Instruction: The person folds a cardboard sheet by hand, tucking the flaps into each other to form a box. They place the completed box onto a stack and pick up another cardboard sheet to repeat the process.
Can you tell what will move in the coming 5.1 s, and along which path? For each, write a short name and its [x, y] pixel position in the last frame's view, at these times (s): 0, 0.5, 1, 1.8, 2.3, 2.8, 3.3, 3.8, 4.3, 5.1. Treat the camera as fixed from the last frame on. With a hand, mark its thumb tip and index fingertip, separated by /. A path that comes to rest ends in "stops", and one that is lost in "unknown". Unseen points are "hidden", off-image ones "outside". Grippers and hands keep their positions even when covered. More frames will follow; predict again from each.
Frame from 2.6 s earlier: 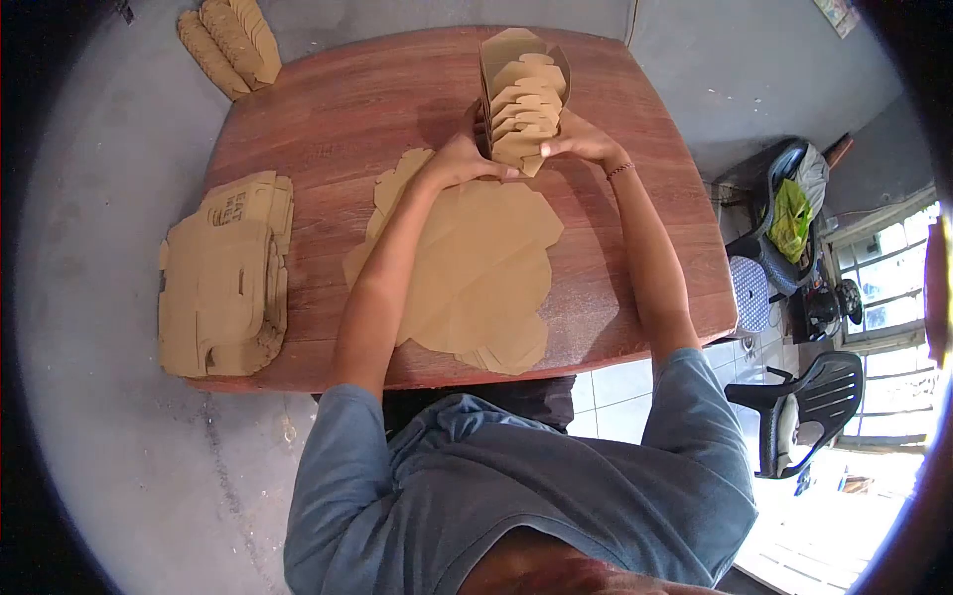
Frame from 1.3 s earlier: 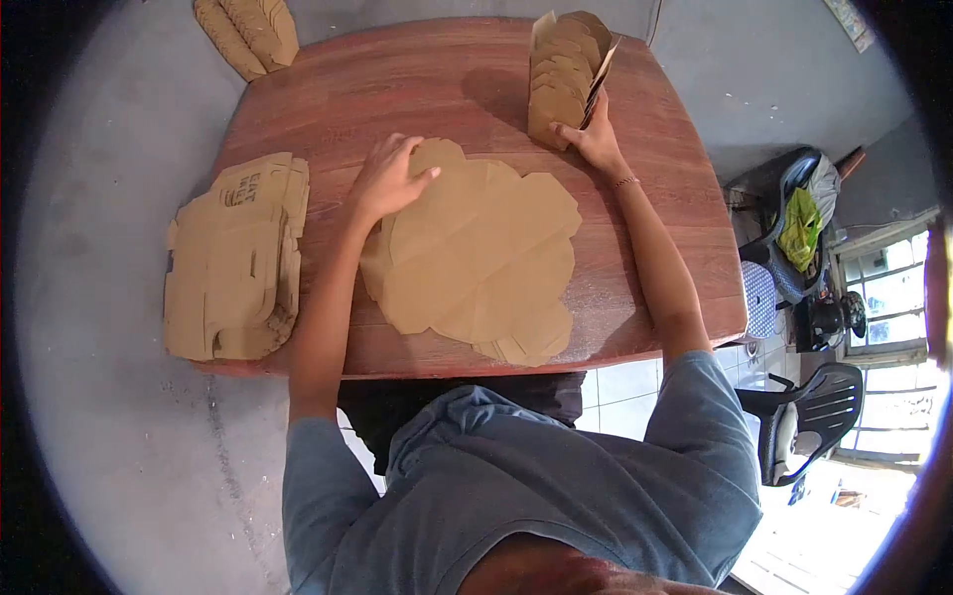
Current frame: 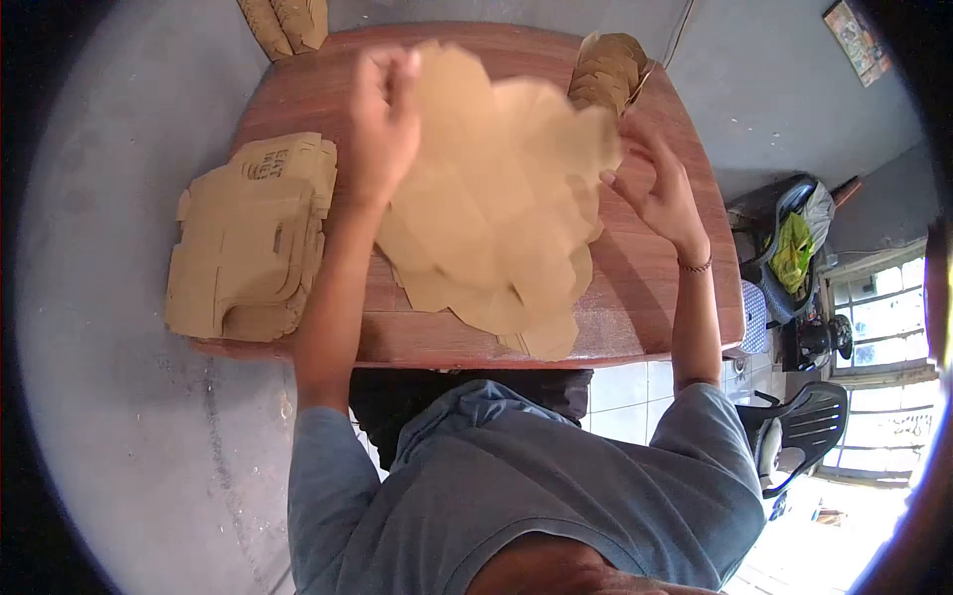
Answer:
die-cut cardboard box sheet: [491, 181] [476, 228] [470, 232] [488, 227] [487, 208] [490, 195] [485, 222] stops
left hand: [414, 68]/[408, 68] [468, 313]/[454, 270] [478, 272]/[470, 226] [454, 178]/[429, 140] [546, 296]/[552, 231] [520, 241]/[525, 229] [499, 221]/[504, 220] [408, 192]/[451, 193] [469, 210]/[469, 206] [488, 220]/[488, 220]
right hand: [609, 173]/[629, 119] [569, 231]/[548, 217] [561, 241]/[540, 221] [568, 223]/[555, 202] [574, 219]/[560, 194] [556, 210]/[575, 168] [535, 240]/[541, 218] [555, 220]/[563, 218] [549, 227]/[548, 216] [510, 228]/[524, 207]

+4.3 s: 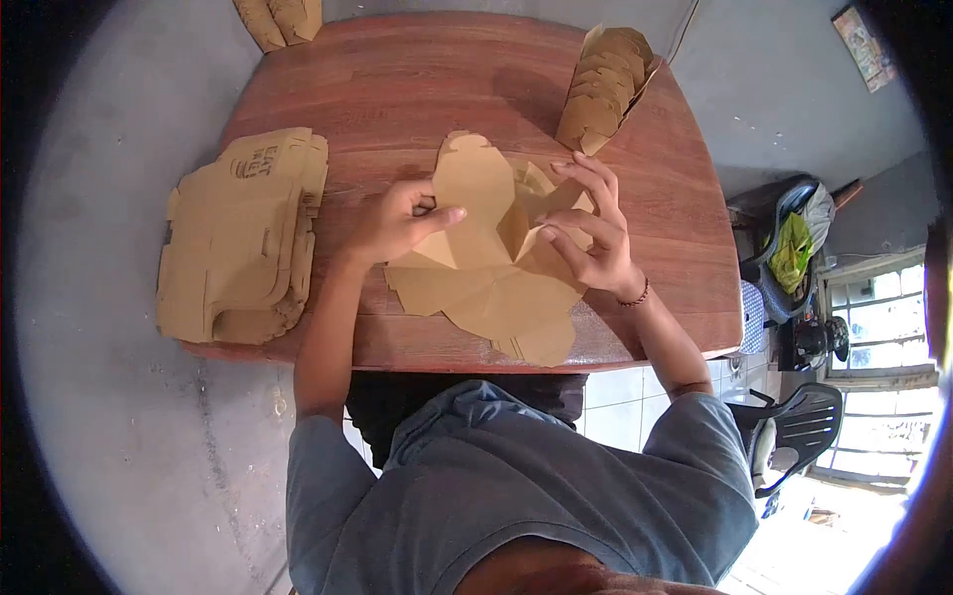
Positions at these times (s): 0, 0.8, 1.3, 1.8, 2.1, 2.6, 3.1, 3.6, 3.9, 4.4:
die-cut cardboard box sheet: [484, 216] [485, 222] [489, 223] [486, 216] [488, 215] [480, 213] [489, 204] [509, 184] [519, 182] [521, 189]
left hand: [462, 213]/[463, 208] [482, 224]/[483, 223] [482, 222]/[485, 220] [479, 220]/[476, 224] [479, 222]/[478, 222] [477, 238]/[465, 224] [479, 223]/[480, 203] [502, 219]/[437, 136] [500, 219]/[467, 144] [496, 224]/[499, 182]
right hand: [546, 232]/[546, 221] [505, 233]/[520, 211] [515, 229]/[532, 214] [511, 228]/[529, 215] [508, 233]/[524, 218] [533, 246]/[533, 192] [515, 252]/[516, 218] [529, 226]/[534, 180] [529, 226]/[533, 182] [525, 234]/[527, 206]

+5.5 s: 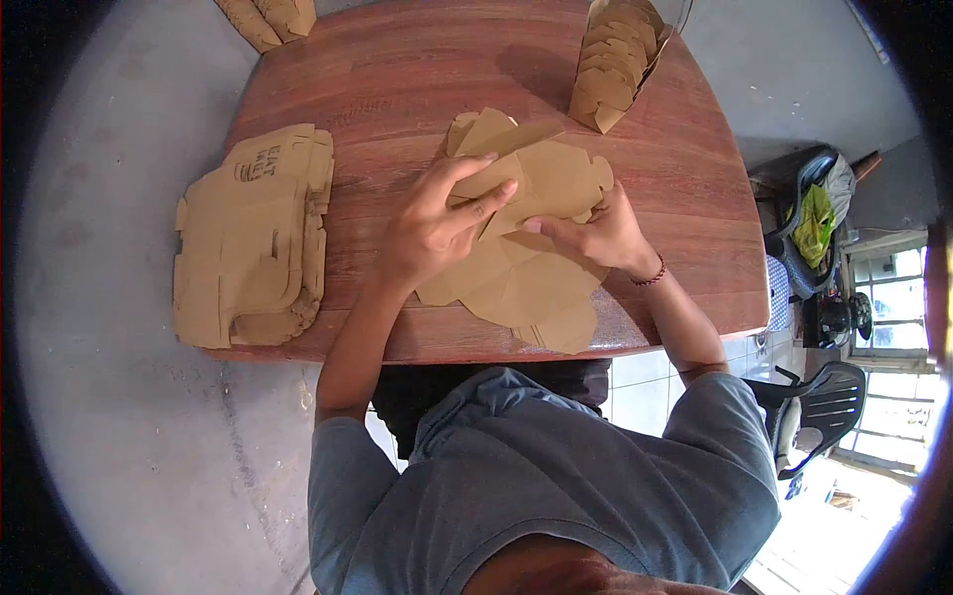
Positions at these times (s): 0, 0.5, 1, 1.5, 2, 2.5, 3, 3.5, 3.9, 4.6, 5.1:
die-cut cardboard box sheet: [524, 178] [539, 126] [481, 144] [446, 111] [437, 104] [407, 122] [413, 161] [469, 124] [498, 184] [420, 155] [415, 155]
left hand: [483, 207]/[513, 180] [485, 200]/[471, 150] [404, 152]/[458, 145] [353, 156]/[402, 139] [364, 170]/[396, 144] [347, 165]/[395, 129] [399, 167]/[451, 146] [313, 140]/[349, 127] [380, 142]/[443, 149] [391, 158]/[417, 134] [393, 149]/[409, 129]
right hand: [532, 228]/[532, 180] [541, 204]/[548, 174] [518, 242]/[487, 218] [411, 218]/[395, 178] [396, 218]/[388, 161] [542, 140]/[488, 92] [527, 132]/[478, 87] [563, 111]/[545, 86] [523, 141]/[486, 114] [481, 178]/[424, 166] [477, 183]/[430, 163]

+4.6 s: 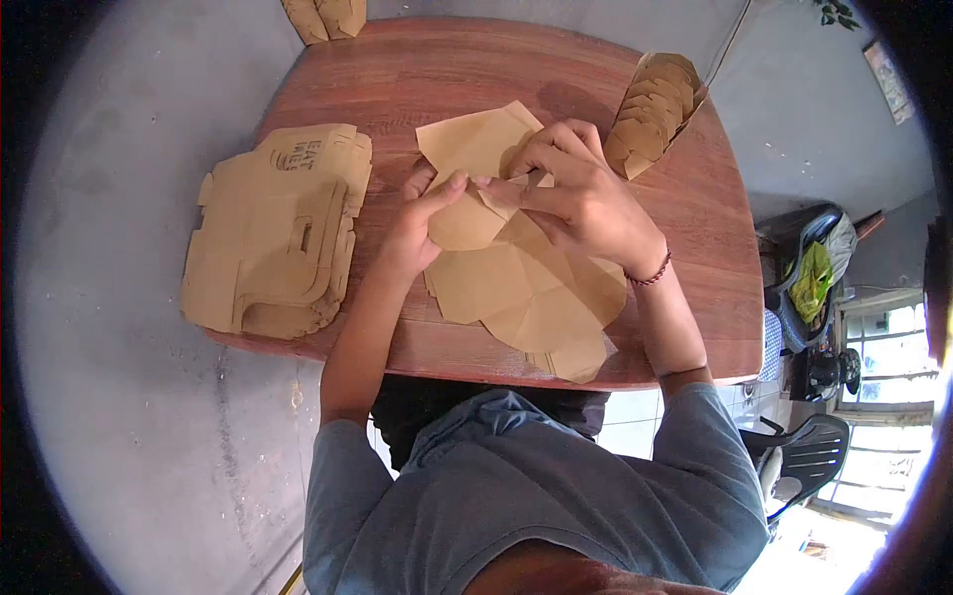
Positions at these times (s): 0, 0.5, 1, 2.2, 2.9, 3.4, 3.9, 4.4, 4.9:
die-cut cardboard box sheet: [479, 178] [474, 178] [470, 180] [502, 201] [499, 209] [501, 208] [496, 204] [473, 168] [471, 178]
left hand: [450, 176]/[475, 158] [454, 168]/[466, 151] [455, 169]/[461, 151] [482, 213]/[482, 180] [485, 244]/[490, 209] [493, 251]/[498, 219] [498, 243]/[501, 219] [471, 201]/[470, 183] [446, 201]/[448, 157]
right hand: [533, 210]/[488, 190] [528, 214]/[491, 188] [524, 216]/[483, 179] [530, 159]/[534, 123] [540, 201]/[514, 188] [533, 214]/[526, 200] [531, 206]/[520, 193] [505, 215]/[501, 159] [509, 230]/[497, 183]

